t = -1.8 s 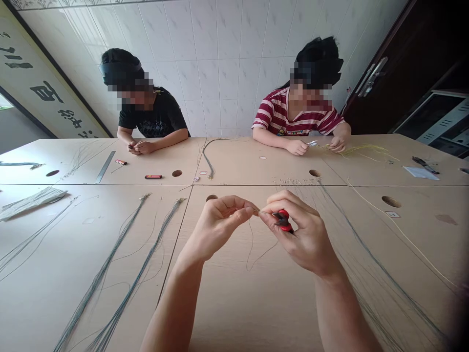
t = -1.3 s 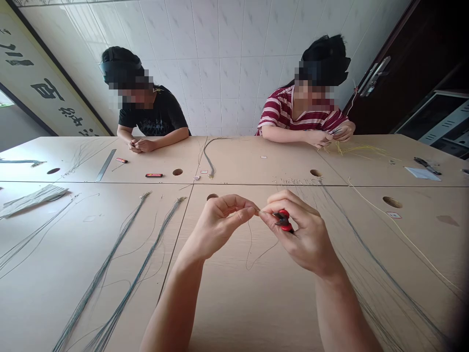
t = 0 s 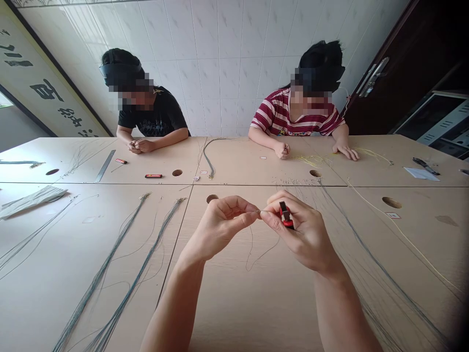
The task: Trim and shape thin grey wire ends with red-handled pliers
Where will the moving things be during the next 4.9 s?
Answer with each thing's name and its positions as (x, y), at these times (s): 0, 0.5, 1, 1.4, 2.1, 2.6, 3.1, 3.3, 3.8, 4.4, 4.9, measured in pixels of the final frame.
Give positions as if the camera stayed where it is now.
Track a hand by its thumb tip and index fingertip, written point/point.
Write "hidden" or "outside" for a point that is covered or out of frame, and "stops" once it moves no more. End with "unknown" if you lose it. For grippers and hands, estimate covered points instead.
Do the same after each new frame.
red-handled pliers: (287, 217) (287, 217) (283, 219) (288, 218) (287, 216) (287, 212) (287, 210) (286, 209) (283, 210) (285, 210) (294, 205)
left hand: (259, 212)/(258, 218) (260, 214)/(259, 215) (257, 210)/(258, 217) (255, 208)/(256, 210) (260, 211)/(258, 214) (255, 209)/(254, 217) (258, 211)/(257, 220) (257, 207)/(255, 218) (256, 201)/(255, 209) (257, 202)/(257, 210) (261, 206)/(259, 215)
right hand: (264, 213)/(273, 224) (266, 213)/(275, 226) (263, 215)/(271, 225) (266, 213)/(273, 223) (264, 213)/(271, 224) (263, 211)/(266, 214) (265, 208)/(273, 222) (264, 205)/(269, 221) (262, 202)/(263, 217) (265, 203)/(272, 213) (272, 198)/(271, 206)

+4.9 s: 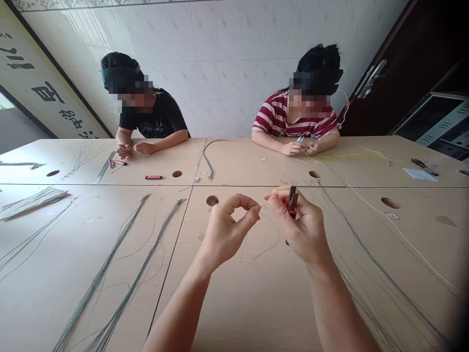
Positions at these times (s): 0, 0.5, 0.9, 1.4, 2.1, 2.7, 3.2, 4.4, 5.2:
single thin grey wire: (244, 244) (251, 242) (251, 242) (254, 241) (251, 244) (247, 243) (246, 243) (245, 242) (249, 241)
right hand: (270, 199)/(270, 206) (269, 204)/(274, 218) (268, 204)/(273, 216) (268, 207)/(274, 218) (264, 210)/(270, 219) (264, 211)/(265, 208) (263, 209)/(267, 214) (263, 209)/(266, 215) (264, 210)/(269, 218)

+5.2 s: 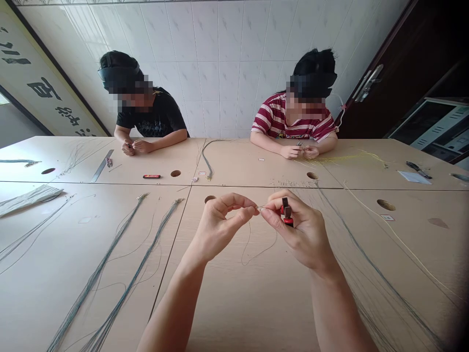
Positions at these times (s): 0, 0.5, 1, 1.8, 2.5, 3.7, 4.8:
left hand: (255, 207)/(256, 212) (259, 209)/(257, 209) (257, 209)/(256, 217) (255, 209)/(256, 216) (256, 208)/(255, 216) (252, 210)/(254, 222) (254, 210)/(255, 222)

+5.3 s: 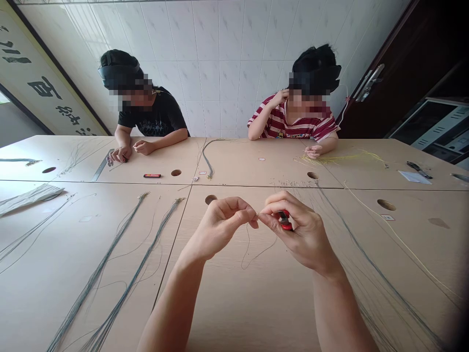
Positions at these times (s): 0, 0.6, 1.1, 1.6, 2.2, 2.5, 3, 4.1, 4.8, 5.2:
red-handled pliers: (284, 221) (287, 218) (287, 216) (284, 214) (283, 215) (280, 217) (284, 215) (286, 215) (295, 208) (302, 206)
single thin grey wire: (248, 243) (250, 243) (250, 243) (246, 243) (246, 243) (245, 243) (246, 244) (245, 240) (253, 236) (275, 201)
left hand: (254, 209)/(255, 222) (250, 207)/(254, 221) (257, 209)/(257, 216) (256, 208)/(252, 217) (255, 209)/(253, 219) (254, 208)/(253, 219) (257, 214)/(256, 221) (253, 198)/(259, 217) (264, 218)/(266, 210) (286, 281)/(288, 302)
right hand: (262, 216)/(266, 222) (263, 214)/(267, 219) (263, 212)/(268, 221) (261, 212)/(263, 216) (262, 211)/(266, 219) (260, 213)/(265, 222) (262, 210)/(267, 218) (265, 210)/(269, 219) (273, 203)/(278, 213) (280, 198)/(283, 208)

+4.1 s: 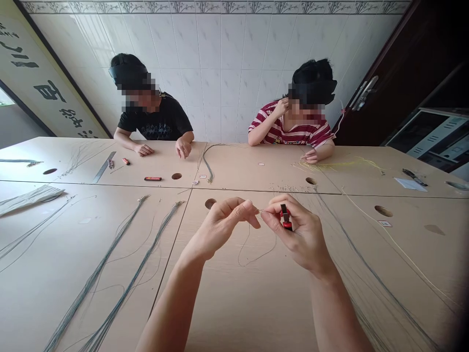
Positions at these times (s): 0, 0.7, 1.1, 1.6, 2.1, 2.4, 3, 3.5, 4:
red-handled pliers: (285, 218) (294, 212) (301, 210) (299, 209) (292, 227) (302, 217) (295, 209) (280, 221) (286, 225)
single thin grey wire: (245, 242) (253, 238) (274, 205) (274, 197) (241, 215) (272, 206) (252, 226) (233, 207) (253, 213)
left hand: (253, 201)/(259, 220) (263, 221)/(265, 213) (285, 281)/(287, 303) (129, 184)/(144, 171) (150, 177)/(173, 168) (253, 198)/(267, 226) (227, 261)/(252, 283) (134, 189)/(155, 165) (243, 186)/(263, 196)
right hand: (264, 214)/(268, 222) (273, 207)/(277, 216) (279, 201)/(282, 212) (279, 201)/(281, 210) (270, 220)/(272, 227) (280, 210)/(283, 216) (277, 202)/(280, 209) (264, 218)/(265, 221) (267, 219)/(268, 222)

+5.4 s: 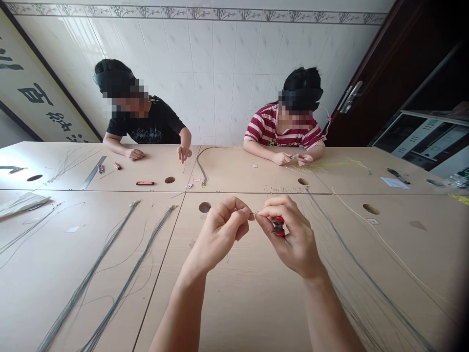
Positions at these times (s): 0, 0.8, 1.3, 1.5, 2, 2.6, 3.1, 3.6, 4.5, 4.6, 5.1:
left hand: (244, 211)/(247, 222) (247, 212)/(246, 225) (244, 214)/(247, 215) (245, 215)/(248, 215) (246, 218)/(249, 221) (249, 220)/(248, 223) stops
right hand: (260, 219)/(260, 222) (261, 220)/(259, 223) (260, 220)/(260, 224) (260, 221)/(259, 224) (259, 220)/(260, 224) (258, 221)/(259, 225) (260, 221)/(259, 227) (260, 224)/(261, 230) stops

